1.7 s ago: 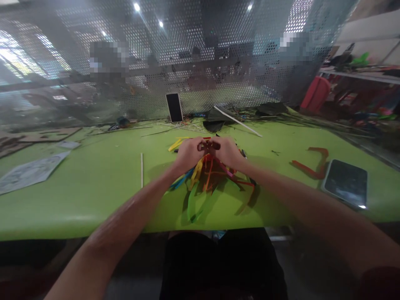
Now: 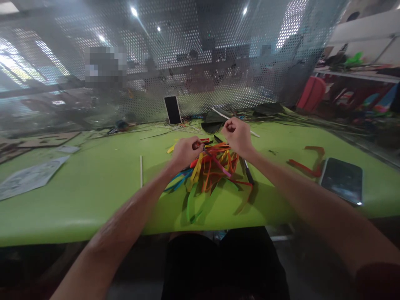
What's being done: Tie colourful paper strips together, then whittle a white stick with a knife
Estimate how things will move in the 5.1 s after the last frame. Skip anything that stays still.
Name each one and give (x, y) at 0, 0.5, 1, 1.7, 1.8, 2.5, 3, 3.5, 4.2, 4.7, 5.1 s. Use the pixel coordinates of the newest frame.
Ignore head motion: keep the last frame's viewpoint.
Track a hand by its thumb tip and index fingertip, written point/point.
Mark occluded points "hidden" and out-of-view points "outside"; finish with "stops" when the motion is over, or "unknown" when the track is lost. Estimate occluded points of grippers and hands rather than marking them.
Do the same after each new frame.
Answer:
thin white tie: hidden hidden hidden hidden hidden hidden (204, 123) (207, 126) (211, 128) (216, 127) (219, 124)
left hand: (202, 146)/(201, 148) (205, 146)/(203, 149) (203, 144)/(203, 146) (205, 145)/(205, 146) (206, 146)/(206, 147) (206, 147)/(208, 150) (205, 143)/(207, 146) (205, 146)/(208, 146) (205, 141)/(207, 143) stops
right hand: (224, 130)/(226, 131) (227, 127)/(230, 128) (228, 126)/(231, 128) (220, 126)/(219, 123) (216, 131)/(212, 131) (208, 143)/(209, 144) (207, 140)/(210, 141) (208, 142)/(212, 143) (205, 137)/(211, 140) (207, 134)/(212, 139) (209, 139)/(215, 142)

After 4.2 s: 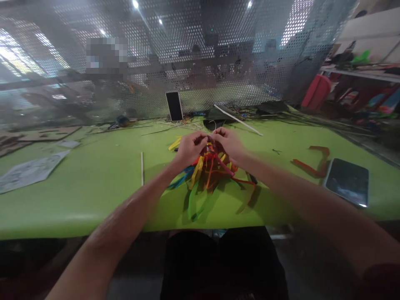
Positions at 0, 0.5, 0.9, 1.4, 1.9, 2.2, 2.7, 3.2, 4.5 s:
thin white tie: (214, 126) (219, 124) (222, 121) (221, 125) (222, 123) (220, 131) (218, 143) (217, 153) hidden
right hand: (208, 135)/(213, 137) (210, 132)/(215, 136) (212, 136)/(218, 139) (212, 135)/(218, 138) (212, 133)/(214, 136) (212, 138)/(212, 140) (213, 139)/(212, 142) (209, 144)/(207, 145) (210, 141)/(210, 142)

